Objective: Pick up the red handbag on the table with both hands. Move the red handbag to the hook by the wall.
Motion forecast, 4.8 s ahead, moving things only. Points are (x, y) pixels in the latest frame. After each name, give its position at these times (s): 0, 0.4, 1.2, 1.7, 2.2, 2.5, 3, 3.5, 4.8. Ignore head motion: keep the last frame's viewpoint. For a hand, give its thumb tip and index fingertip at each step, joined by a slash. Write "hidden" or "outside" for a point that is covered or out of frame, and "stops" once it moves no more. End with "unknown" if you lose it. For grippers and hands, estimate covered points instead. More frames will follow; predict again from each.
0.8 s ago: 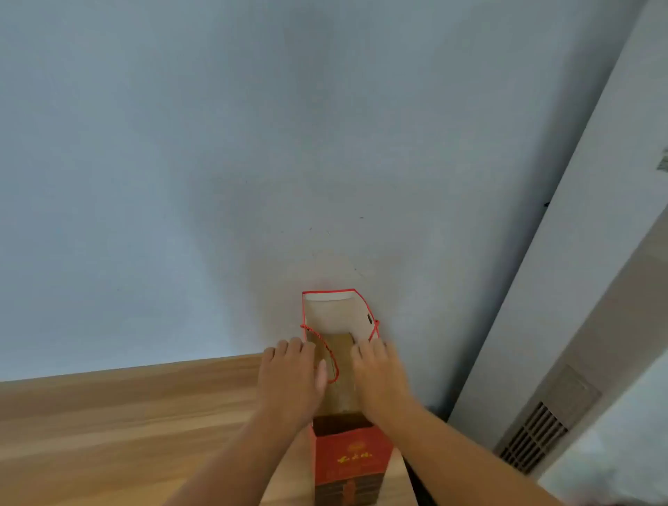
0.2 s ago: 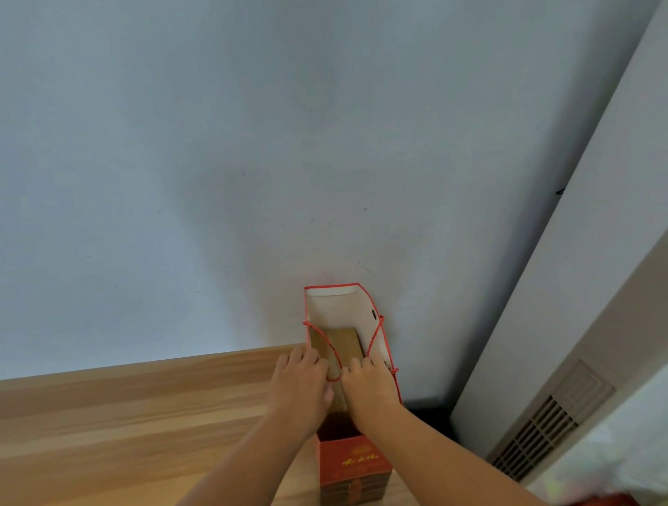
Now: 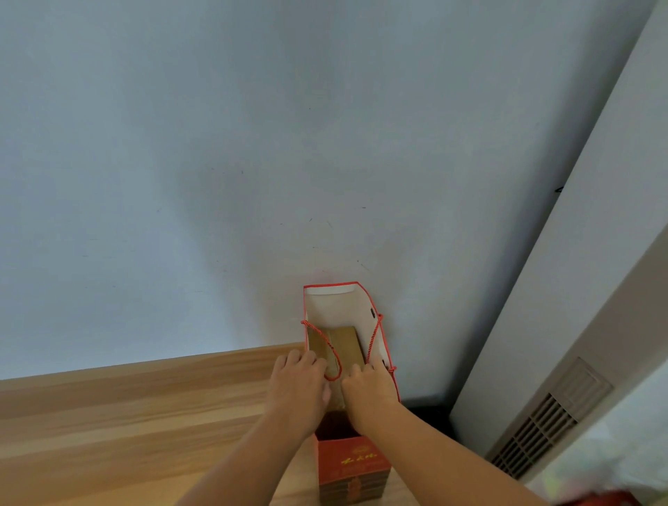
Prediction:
red paper gift bag with rope handles: (350, 402) (350, 400) (345, 399) (350, 401) (341, 411) (334, 418) (219, 489) outside outside
left hand: (327, 376)/(325, 362) (324, 375)/(327, 358) (308, 373)/(327, 370) (318, 371)/(315, 348) (353, 355)/(329, 328) (322, 350)/(315, 338) (186, 359)/(204, 326) outside outside
right hand: (360, 399)/(358, 375) (361, 401)/(360, 380) (324, 385)/(315, 387) (326, 368)/(323, 375) (308, 329)/(303, 336) (314, 341)/(293, 342) (212, 368)/(213, 363) outside outside

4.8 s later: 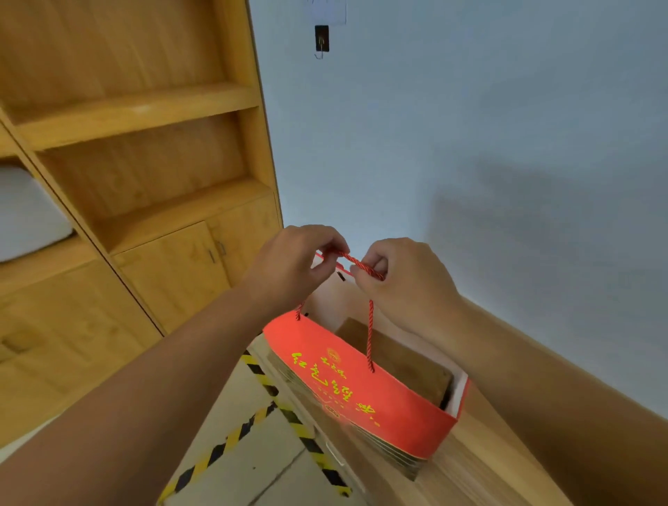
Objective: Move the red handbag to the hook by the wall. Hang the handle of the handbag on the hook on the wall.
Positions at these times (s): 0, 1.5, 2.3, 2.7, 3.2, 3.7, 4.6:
red paper gift bag with rope handles: (360, 381) (187, 182) (190, 151) (212, 137) (247, 116) (276, 94) (291, 111)
left hand: (334, 253)/(344, 251) (190, 132)/(196, 132) (205, 108)/(207, 106) (229, 89)/(230, 84) (261, 67)/(264, 63) (293, 45)/(295, 41) (311, 69)/(314, 66)
right hand: (351, 265)/(358, 277) (196, 138)/(202, 143) (219, 113)/(220, 114) (239, 89)/(243, 89) (275, 66)/(277, 64) (306, 45)/(309, 43) (318, 71)/(319, 72)

